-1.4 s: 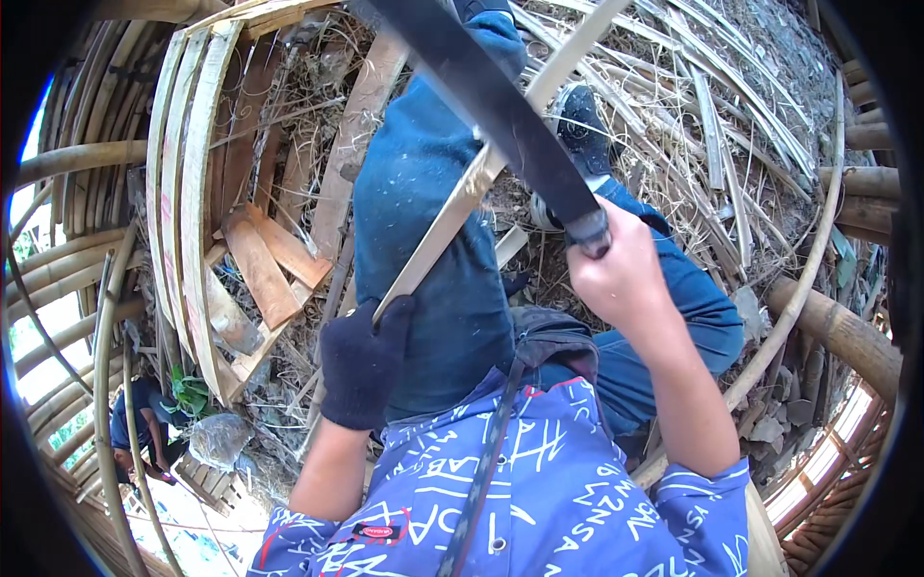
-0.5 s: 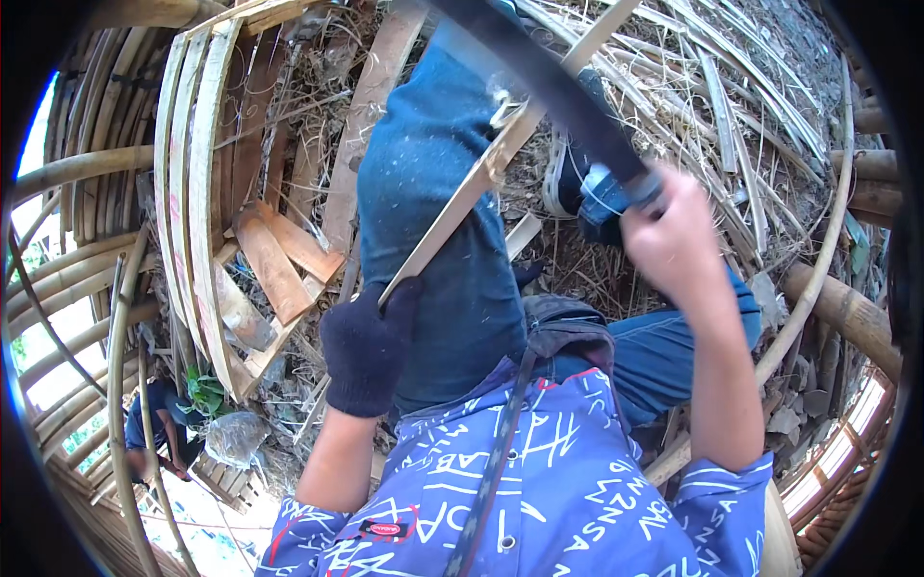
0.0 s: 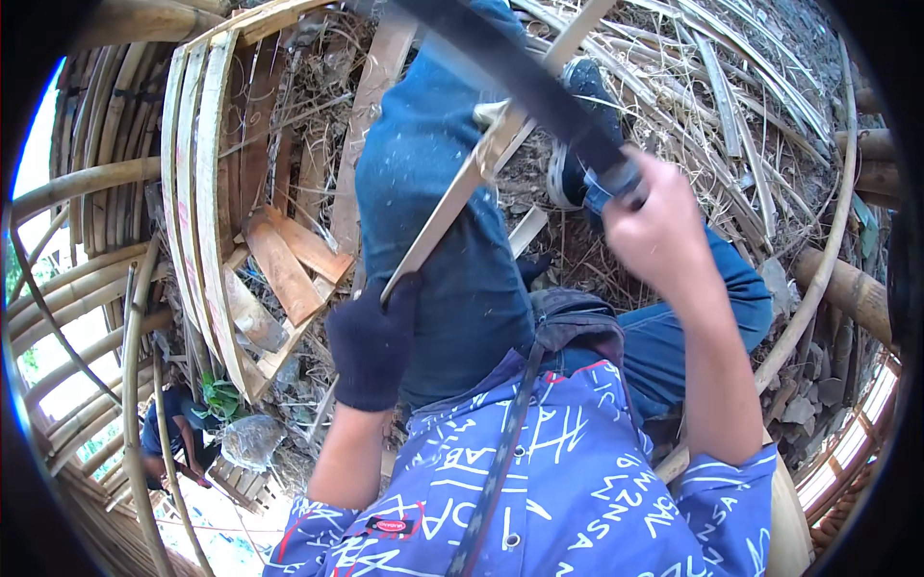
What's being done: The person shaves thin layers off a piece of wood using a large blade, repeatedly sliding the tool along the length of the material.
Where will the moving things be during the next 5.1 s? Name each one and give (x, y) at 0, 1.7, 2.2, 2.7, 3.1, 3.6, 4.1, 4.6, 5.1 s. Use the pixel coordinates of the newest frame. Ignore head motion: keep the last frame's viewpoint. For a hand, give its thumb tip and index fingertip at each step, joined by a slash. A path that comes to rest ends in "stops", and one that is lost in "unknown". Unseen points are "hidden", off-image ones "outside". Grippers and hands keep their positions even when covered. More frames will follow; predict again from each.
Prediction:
large dark machete: (520, 79) (433, 128) (644, 94) (672, 127) (688, 145) hidden outside hidden (866, 271)
long bamboo strip: (484, 159) (469, 191) (496, 179) (504, 147) (513, 100) (515, 132) (520, 142) (490, 118) (486, 96)
left hand: (415, 272)/(401, 293) (421, 269)/(401, 293) (427, 277)/(410, 300) (432, 281)/(417, 284) (405, 236)/(393, 244) (411, 245)/(403, 239) (415, 242)/(403, 247) (406, 226)/(399, 227) (405, 234)/(402, 245)
right hand: (608, 197)/(599, 168) (599, 228)/(592, 213) (627, 279)/(639, 275) (610, 308)/(629, 305) (610, 302)/(627, 309) (574, 154)/(594, 115) (557, 126)/(569, 98) (683, 194)/(716, 200) (790, 240)/(803, 238)

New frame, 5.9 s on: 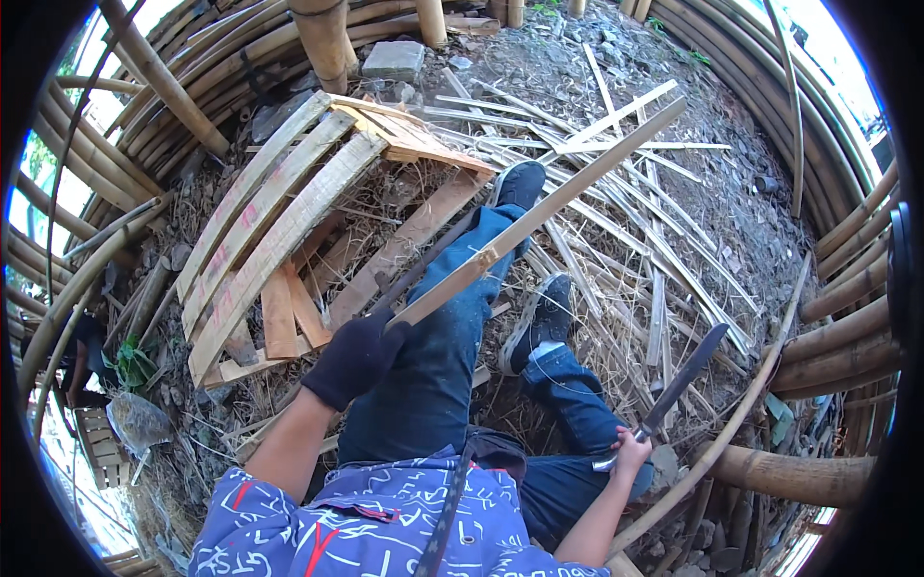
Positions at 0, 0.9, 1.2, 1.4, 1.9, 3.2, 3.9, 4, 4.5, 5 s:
large dark machete: (676, 389) (675, 379) (682, 365) (691, 295) (640, 258) (590, 245) (589, 245) (586, 242) (593, 248) (572, 248)
long bamboo strip: (484, 260) (518, 288) (517, 289) (514, 297) (510, 308) (499, 301) (506, 301) (505, 302) (513, 302) (502, 303)
left hand: (397, 330)/(392, 332) (431, 323)/(399, 322) (436, 330)/(403, 323) (431, 337)/(403, 323) stops
right hand: (624, 428)/(631, 426) (623, 421)/(629, 423) (612, 400)/(617, 408) (622, 367)/(628, 376) (618, 352)/(621, 353) (583, 344)/(588, 343) (580, 352)/(581, 340) (585, 353)/(584, 339) (568, 352)/(568, 343) (570, 360)/(568, 346)

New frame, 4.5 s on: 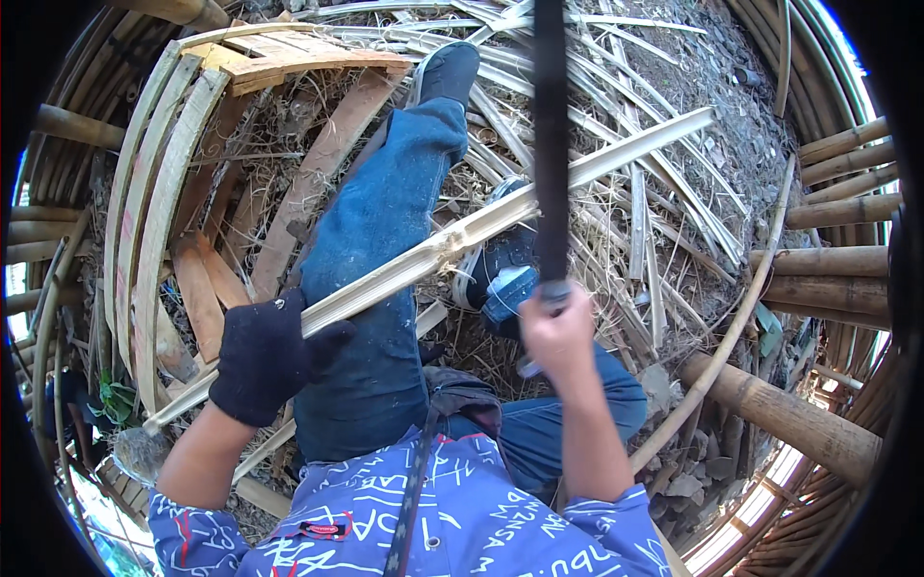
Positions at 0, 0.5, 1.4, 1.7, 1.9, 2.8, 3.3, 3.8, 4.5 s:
large dark machete: (552, 151) (521, 154) (478, 162) (476, 157) (490, 172) (525, 180) (614, 248) (634, 164) (540, 167)
long bamboo strip: (445, 245) (430, 249) (436, 247) (434, 249) (434, 243) (439, 240) (399, 296) (392, 303) (386, 304)
left hand: (343, 328)/(299, 313) (340, 329)/(299, 312) (344, 328)/(298, 317) (352, 328)/(296, 323) (356, 326)/(302, 318) (341, 327)/(303, 310) (309, 375)/(276, 366) (298, 369)/(268, 362) (299, 383)/(271, 378)
right hand: (531, 299)/(530, 285) (535, 308)/(531, 289) (515, 319)/(511, 302) (507, 320)/(505, 308) (497, 324)/(497, 317) (501, 343)/(504, 331) (546, 361)/(558, 371) (626, 299)/(629, 287) (547, 305)/(548, 289)

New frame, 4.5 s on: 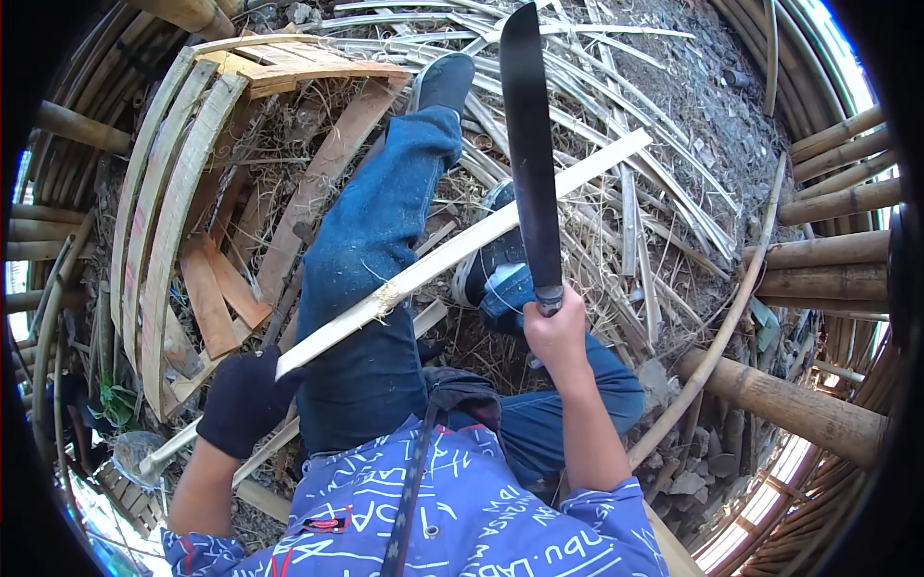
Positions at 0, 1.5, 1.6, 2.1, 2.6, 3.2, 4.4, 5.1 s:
large dark machete: (533, 166) (536, 147) (532, 140) (556, 143) (507, 154) (429, 188) (397, 200) (508, 229)
long bamboo strip: (390, 296) (386, 282) (385, 282) (401, 283) (393, 286) (393, 282) (392, 288) (401, 270)
left hand: (305, 371)/(277, 367) (307, 368)/(296, 370) (302, 365)/(289, 371) (312, 365)/(291, 372) (313, 363)/(295, 368) (313, 368)/(298, 364) (314, 373)/(298, 368) (334, 360)/(309, 355)
right hand: (542, 295)/(543, 281) (531, 277)/(530, 260) (540, 275)/(537, 255) (540, 278)/(539, 261) (532, 283)/(528, 264) (495, 314)/(493, 295) (466, 322)/(464, 304) (441, 358)/(448, 343)

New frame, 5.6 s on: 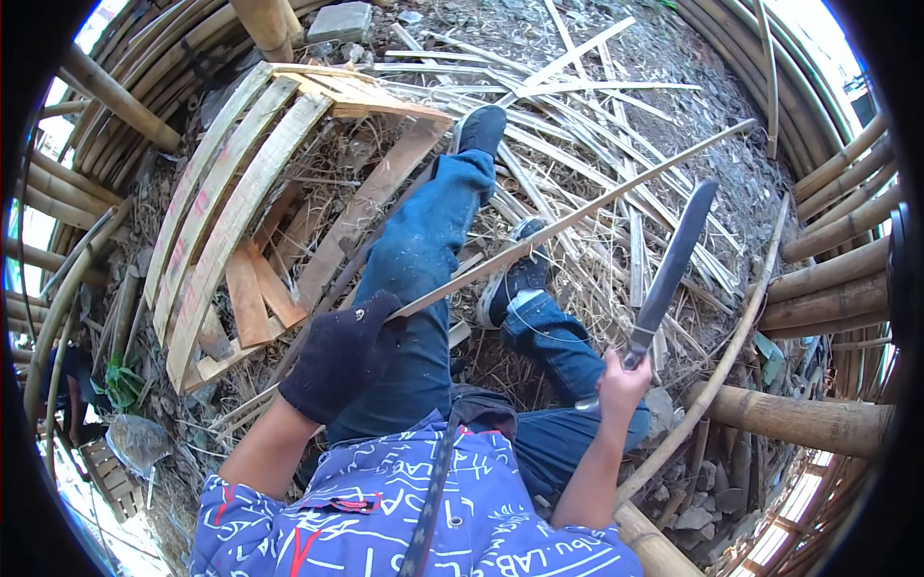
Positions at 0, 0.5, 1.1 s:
left hand: (399, 327)/(391, 306) (393, 326)/(385, 346) (397, 316)/(378, 338)
right hand: (621, 344)/(624, 344) (619, 353)/(629, 353) (599, 339)/(609, 341)

